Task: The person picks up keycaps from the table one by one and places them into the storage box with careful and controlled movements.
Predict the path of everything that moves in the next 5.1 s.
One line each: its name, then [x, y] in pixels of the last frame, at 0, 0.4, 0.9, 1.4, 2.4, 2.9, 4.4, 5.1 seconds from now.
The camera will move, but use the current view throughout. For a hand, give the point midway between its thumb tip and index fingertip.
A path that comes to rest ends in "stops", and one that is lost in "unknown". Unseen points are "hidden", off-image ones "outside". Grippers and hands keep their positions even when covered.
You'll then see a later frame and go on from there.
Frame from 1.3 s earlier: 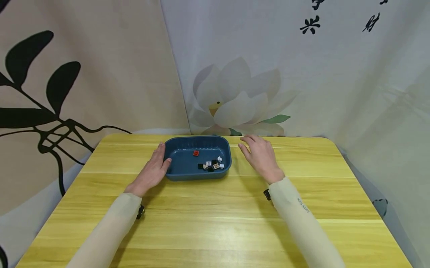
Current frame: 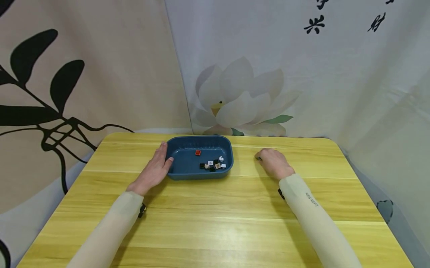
small dark blue keycap: [259, 158] [260, 159] [259, 158] [251, 152] hidden hidden hidden hidden
right hand: [253, 160] [257, 163] [252, 158] [245, 152] [220, 156] [205, 158] [196, 167] [205, 156]

